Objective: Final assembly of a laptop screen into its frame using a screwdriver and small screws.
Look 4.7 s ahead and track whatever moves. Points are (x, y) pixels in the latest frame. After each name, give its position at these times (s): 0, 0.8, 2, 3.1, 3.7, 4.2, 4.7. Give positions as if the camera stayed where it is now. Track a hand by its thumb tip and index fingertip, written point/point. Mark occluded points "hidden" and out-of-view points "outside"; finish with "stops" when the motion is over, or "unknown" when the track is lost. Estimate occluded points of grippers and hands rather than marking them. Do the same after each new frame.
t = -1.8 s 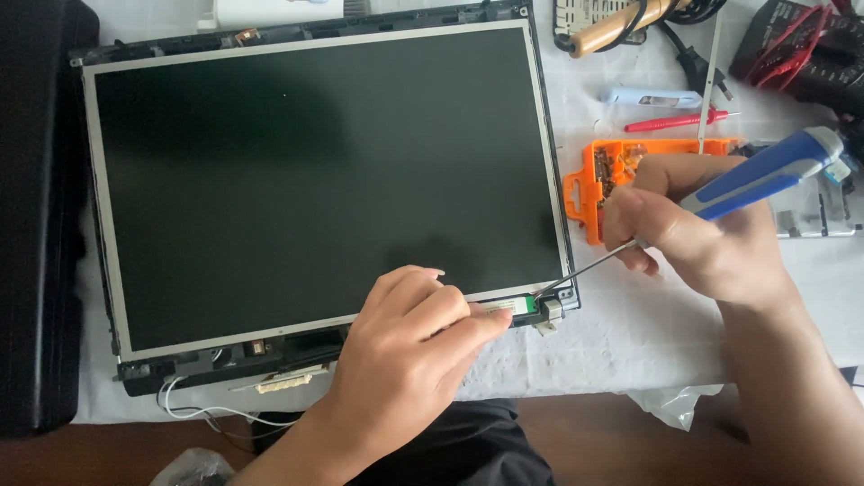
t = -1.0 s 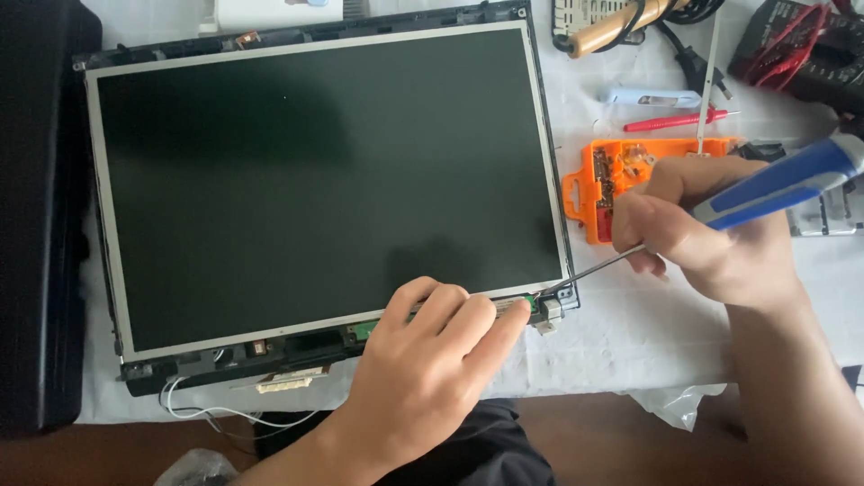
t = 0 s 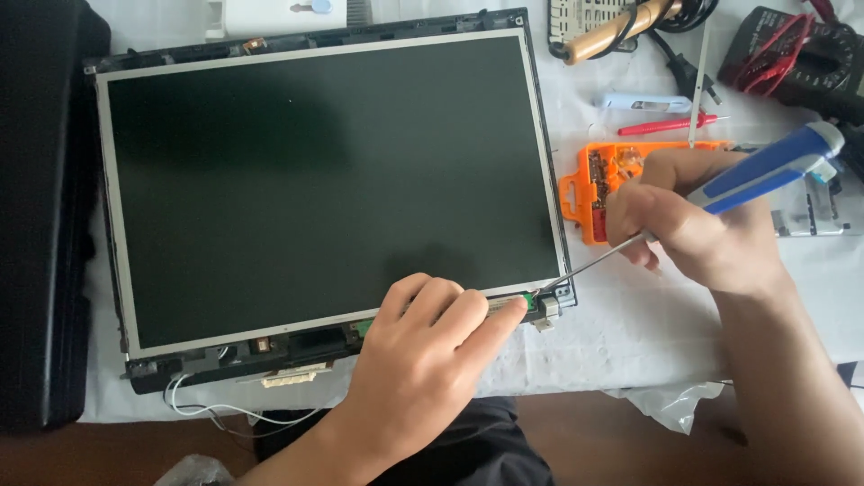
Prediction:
blue and gray screwdriver: (707, 200) (695, 216) (664, 256) (814, 86) (811, 103) (804, 101) (795, 102)
left hand: (479, 297)/(510, 308) (477, 298)/(509, 309) (333, 436)/(323, 330) (596, 164)/(596, 165) (587, 177)/(586, 175) (612, 164)/(596, 155) (598, 170)/(598, 172)
right hand: (625, 193)/(672, 230) (613, 208)/(641, 252) (597, 282)/(555, 282) outside/(738, 129) (805, 17)/(720, 138) stops

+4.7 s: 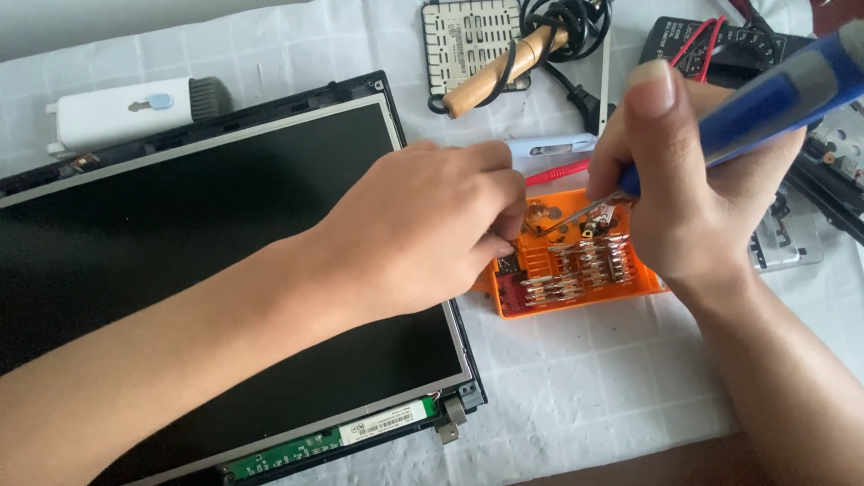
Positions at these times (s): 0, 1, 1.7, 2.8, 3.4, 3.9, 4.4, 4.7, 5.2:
blue and gray screwdriver: (672, 157) (670, 161) (673, 158) (692, 102) (714, 96) (721, 90) (744, 85) (744, 84) (732, 91)
left hand: (497, 230)/(498, 232) (495, 227)/(482, 216) (481, 258)/(481, 269) (495, 279)/(530, 249) (525, 217)/(542, 213) (513, 224)/(527, 224) (559, 211)/(599, 202) (537, 205)/(564, 202) (557, 249)/(575, 231)
right hand: (651, 69)/(608, 197) (647, 82)/(600, 195) (668, 68)/(603, 194) (644, 9)/(613, 126) outside/(633, 123) outside/(655, 127) outside/(684, 120) outside/(690, 130) outside/(666, 122)

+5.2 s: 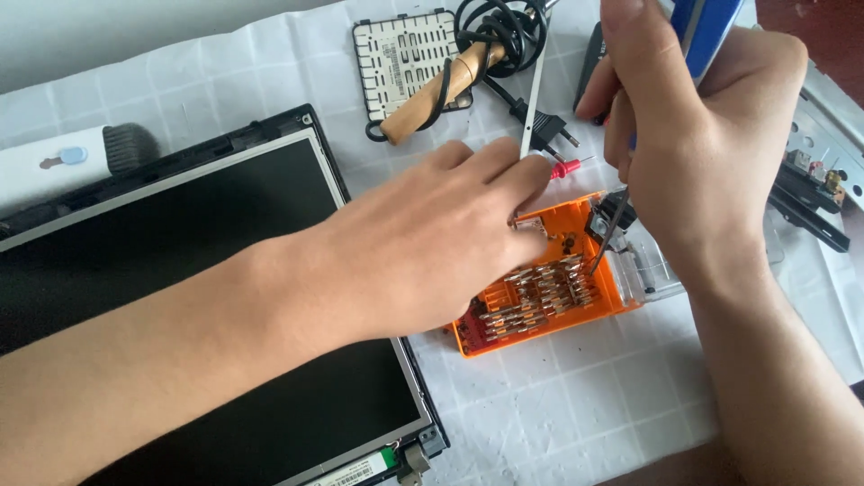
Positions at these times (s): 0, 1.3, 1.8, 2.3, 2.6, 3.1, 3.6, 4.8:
blue and gray screwdriver: (661, 105) (656, 125) (602, 152) (591, 153) (610, 175) (635, 142) (623, 143) (614, 144)
left hand: (511, 272)/(528, 251) (248, 390)/(273, 366) (179, 454)/(191, 417) (205, 471)/(188, 436) (201, 459)/(207, 440) (419, 277)/(441, 262) (475, 263)/(445, 278) (466, 246)/(456, 266)
right hand: outside/(601, 140) outside/(613, 125) (668, 47)/(548, 149) (605, 44)/(548, 162) (598, 78)/(575, 199) (603, 28)/(617, 163) (586, 27)/(594, 161) (576, 29)/(569, 174)

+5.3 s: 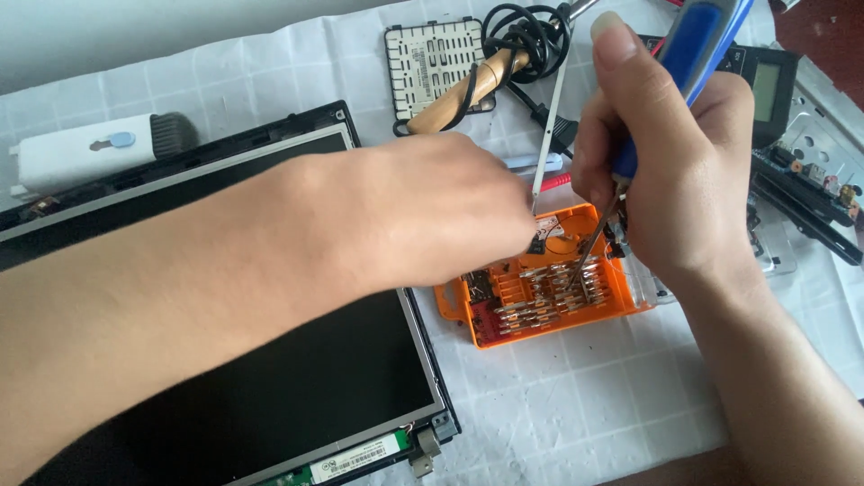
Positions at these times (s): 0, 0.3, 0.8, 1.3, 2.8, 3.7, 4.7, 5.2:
blue and gray screwdriver: (637, 142) (647, 139) (608, 168) (278, 430) (323, 412) (536, 331) (207, 460) (235, 448)
left hand: (454, 232)/(443, 250) (435, 271)/(417, 292) (164, 454)/(151, 470) outside outside outside/(299, 479) outside outside
right hand: (603, 32)/(590, 172) (631, 16)/(602, 162) (660, 53)/(567, 154) (204, 389)/(278, 432) (294, 475)/(331, 413) (512, 276)/(519, 361) outside/(177, 485) outside/(220, 467)

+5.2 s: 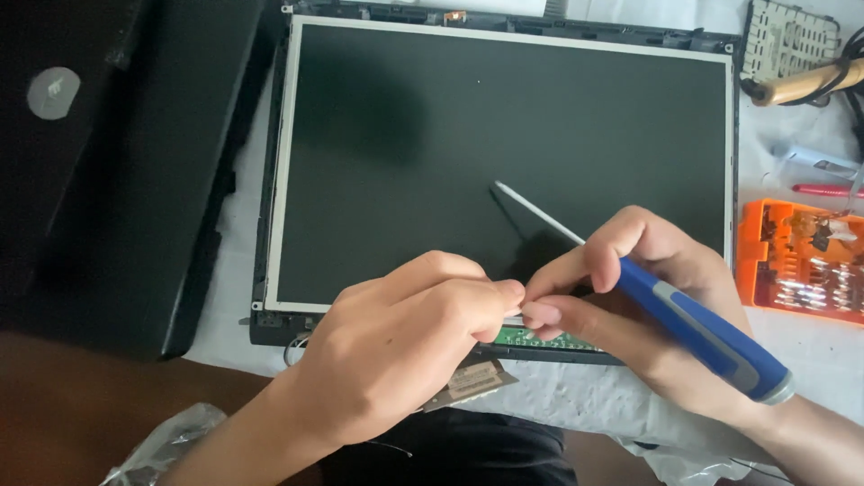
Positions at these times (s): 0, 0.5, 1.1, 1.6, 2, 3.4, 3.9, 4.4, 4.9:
blue and gray screwdriver: (637, 283) (638, 278) (646, 266) (665, 253) (665, 253) (641, 269) (641, 276) (616, 292) (610, 295)
tiny screw: (522, 302) (531, 302) (537, 291) hidden hidden (538, 293) (526, 298) hidden hidden
left hand: (503, 309)/(508, 311) (513, 305)/(509, 322) (507, 306)/(505, 328) (486, 295)/(496, 318) (529, 298)/(495, 337) (530, 296)/(503, 296) (508, 301)/(509, 324) (468, 313)/(472, 343) (514, 382)/(496, 370)
right hand: (547, 308)/(610, 294) (552, 311)/(612, 286) (560, 301)/(618, 271) (580, 275)/(641, 258) (582, 270)/(635, 256) (559, 299)/(611, 274) (547, 303)/(608, 281) (533, 313)/(584, 305) (530, 317)/(570, 304)

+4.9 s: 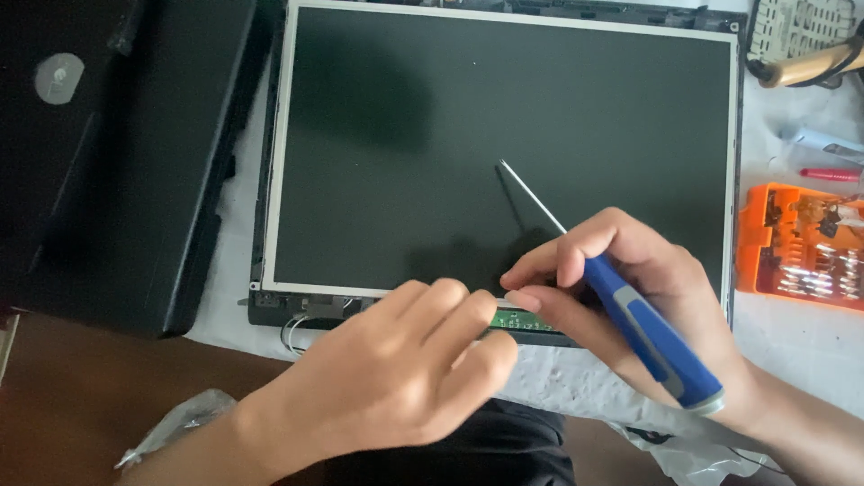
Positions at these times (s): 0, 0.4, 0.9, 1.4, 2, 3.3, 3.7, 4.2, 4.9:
blue and gray screwdriver: (603, 277) (614, 268) (621, 255) (589, 234) (478, 247) (519, 293) (509, 302) (535, 340) (521, 361)
left hand: (505, 363)/(486, 351) (516, 386)/(507, 369) (476, 385)/(459, 366) (496, 295)/(475, 265) (483, 307)/(501, 303) (516, 402)/(510, 287) (503, 329)/(513, 297) (536, 367)/(570, 310) (535, 362)/(553, 334)
right hand: (523, 300)/(563, 286) (535, 289)/(573, 277) (566, 269)/(586, 258) (536, 290)/(523, 286) (474, 295)/(475, 303) (474, 358)/(563, 290) (565, 336)/(517, 218) (675, 393)/(629, 272) (511, 424)/(535, 361)

